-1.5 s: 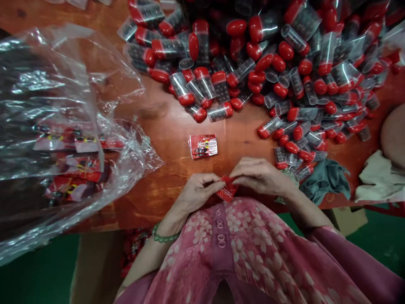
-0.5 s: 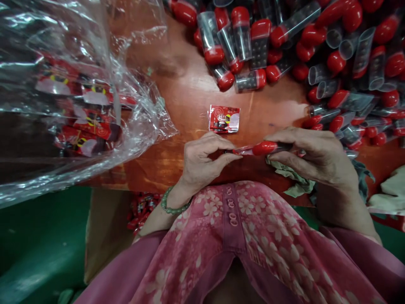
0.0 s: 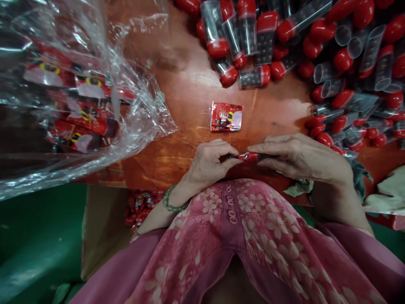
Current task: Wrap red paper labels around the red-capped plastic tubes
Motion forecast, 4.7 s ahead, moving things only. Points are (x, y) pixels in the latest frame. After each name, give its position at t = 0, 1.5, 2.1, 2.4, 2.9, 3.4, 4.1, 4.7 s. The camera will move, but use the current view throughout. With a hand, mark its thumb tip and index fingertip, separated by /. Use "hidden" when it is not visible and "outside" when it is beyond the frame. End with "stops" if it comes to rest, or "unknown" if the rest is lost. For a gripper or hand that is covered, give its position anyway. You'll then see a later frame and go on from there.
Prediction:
red printed label sleeve: (243, 157) (247, 160) (243, 154) (239, 135) (220, 117) (213, 112) (208, 112) (203, 114)
red-capped clear tube: (259, 156) (276, 161) (269, 155) (270, 140) (250, 128) (240, 125) (229, 129) (223, 128)
left hand: (242, 159)/(238, 159) (255, 152)/(241, 165) (253, 162)/(240, 164) (248, 156)/(239, 115) (241, 130)/(240, 131) (238, 127)/(241, 122) (225, 122)/(238, 121) (223, 124)/(221, 121)
right hand: (260, 162)/(249, 159) (261, 164)/(258, 153) (267, 157)/(260, 151) (271, 143)/(268, 132) (248, 141)/(250, 129) (236, 143)/(242, 133) (229, 144)/(237, 135) (222, 141)/(232, 132)

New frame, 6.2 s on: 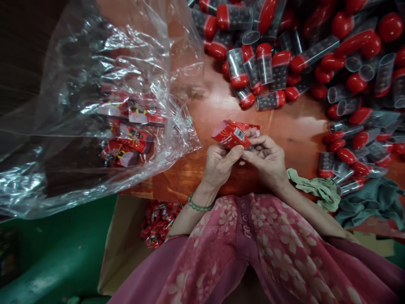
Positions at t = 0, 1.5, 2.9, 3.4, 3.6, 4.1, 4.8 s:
red printed label sleeve: hidden (255, 136) (255, 136) (247, 133) (249, 133) (248, 134) (249, 147)
red-capped clear tube: hidden hidden (327, 140) (271, 139) (264, 138) (266, 134) (278, 145)
left hand: (243, 145)/(249, 142) (240, 188)/(246, 175) (244, 146)/(253, 138) (249, 146)/(248, 141) (247, 142)/(248, 141) (247, 144)/(246, 145) (252, 153)/(246, 151)
right hand: (240, 154)/(248, 147) (306, 187)/(295, 179) (319, 147)/(314, 131) (265, 145)/(260, 135) (256, 142)/(253, 136) (258, 138)/(254, 130) (274, 154)/(271, 140)

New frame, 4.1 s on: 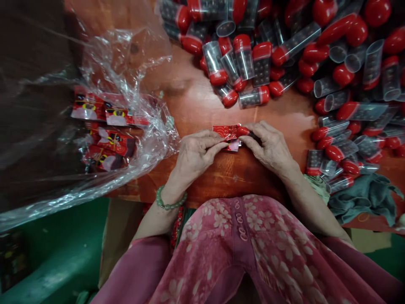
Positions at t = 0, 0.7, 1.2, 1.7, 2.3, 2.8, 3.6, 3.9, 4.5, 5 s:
red printed label sleeve: (227, 135) (224, 150) (226, 155) (219, 168) (219, 164) (220, 166) (214, 171) (209, 170) (217, 170) (216, 179)
red-capped clear tube: (249, 133) (255, 147) (244, 154) (239, 165) (254, 162) (253, 154) (244, 151) (237, 161) (237, 166) (238, 174)
left hand: (228, 145)/(228, 145) (231, 155)/(225, 153) (232, 161)/(228, 161) (232, 169)/(235, 167) (224, 165)/(221, 142) (223, 168)/(223, 152) (215, 175)/(214, 150) (214, 175)/(213, 150) (220, 173)/(222, 154) (229, 184)/(233, 177)
right hand: (241, 138)/(238, 130) (252, 156)/(246, 142) (252, 162)/(234, 157) (238, 173)/(227, 165) (248, 163)/(245, 152) (250, 156)/(248, 146) (243, 157)/(239, 141) (235, 168)/(230, 154) (237, 173)/(225, 164) (236, 177)/(228, 175)

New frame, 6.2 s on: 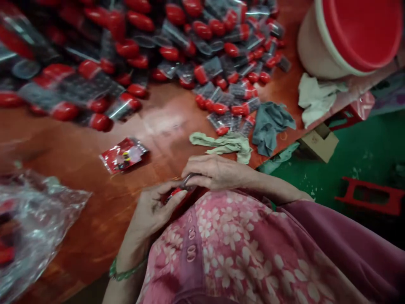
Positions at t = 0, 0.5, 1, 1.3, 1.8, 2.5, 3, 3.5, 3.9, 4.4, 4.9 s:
red printed label sleeve: (176, 193) (194, 194) (175, 179) (157, 176) (158, 177) (145, 206) (131, 226) hidden hidden hidden hidden
red-capped clear tube: (185, 186) (204, 187) (195, 174) (182, 174) (179, 179) (168, 201) (128, 225) hidden hidden hidden hidden
red-capped clear tube: (123, 107) (123, 107) (123, 107) (123, 107) (123, 107) (123, 107) (123, 107) (123, 107) (123, 107) (122, 108) (129, 98)
left hand: (187, 193)/(188, 187) (208, 193)/(201, 189) unknown
right hand: (184, 182)/(184, 183) (210, 184)/(201, 183) (203, 176)/(195, 169) (184, 179)/(176, 167) (172, 183)/(173, 174) (175, 209)/(183, 191) (159, 244)/(147, 215) (146, 165)/(132, 160) (140, 156)/(137, 162) (122, 116)/(109, 117) (117, 108)/(106, 105)

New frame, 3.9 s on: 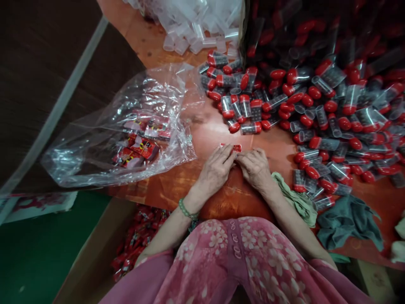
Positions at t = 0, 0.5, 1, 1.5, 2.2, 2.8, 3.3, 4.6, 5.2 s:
red printed label sleeve: (234, 149) (232, 150) (232, 150) (238, 164) (231, 177) (229, 181) (215, 169) (209, 154) (209, 158)
red-capped clear tube: (251, 128) (251, 127) (264, 127) (269, 161) (252, 172) (245, 179) (238, 172) (225, 167) (225, 167)
left hand: (232, 163)/(239, 153) (236, 157)/(234, 157) (233, 152)/(232, 154) (240, 167)/(236, 166) (239, 180)/(236, 178) (239, 182)/(240, 182) (217, 180)/(218, 160) (212, 159)/(220, 165) (220, 161)/(223, 161)
right hand: (240, 160)/(233, 160) (252, 133)/(244, 128) (259, 131)/(254, 125) (269, 166)/(277, 154) (254, 174)/(248, 169) (244, 183)/(242, 180) (242, 174)/(245, 167) (221, 170)/(224, 170) (221, 174)/(220, 171)

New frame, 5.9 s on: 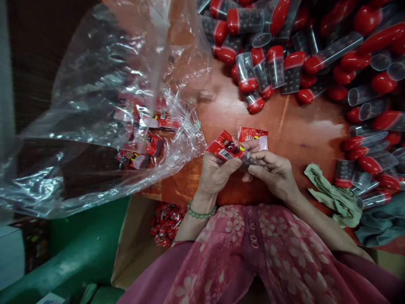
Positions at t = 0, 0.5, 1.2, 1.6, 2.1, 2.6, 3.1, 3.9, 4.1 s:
red printed label sleeve: (226, 149) (231, 159) (234, 185) (224, 198) hidden hidden hidden hidden hidden
red-capped clear tube: (246, 158) (246, 165) (234, 184) (223, 198) hidden hidden hidden hidden hidden
red-capped clear tube: (254, 101) (254, 101) (254, 101) (254, 101) (254, 101) (254, 101) (251, 102) (314, 135) (311, 140)
left hand: (241, 160)/(249, 153) (241, 166)/(245, 155) (249, 193)/(242, 182) (240, 206)/(235, 194) (174, 223)/(161, 223) (254, 159)/(264, 144) (252, 151)/(251, 151) stops
right hand: (248, 170)/(245, 167) (243, 178)/(242, 159) (241, 206)/(244, 192) (235, 210)/(230, 202) (257, 160)/(254, 148) (264, 152)/(255, 150) (245, 111)/(244, 98) (308, 141)/(312, 128) (307, 146)/(317, 123)

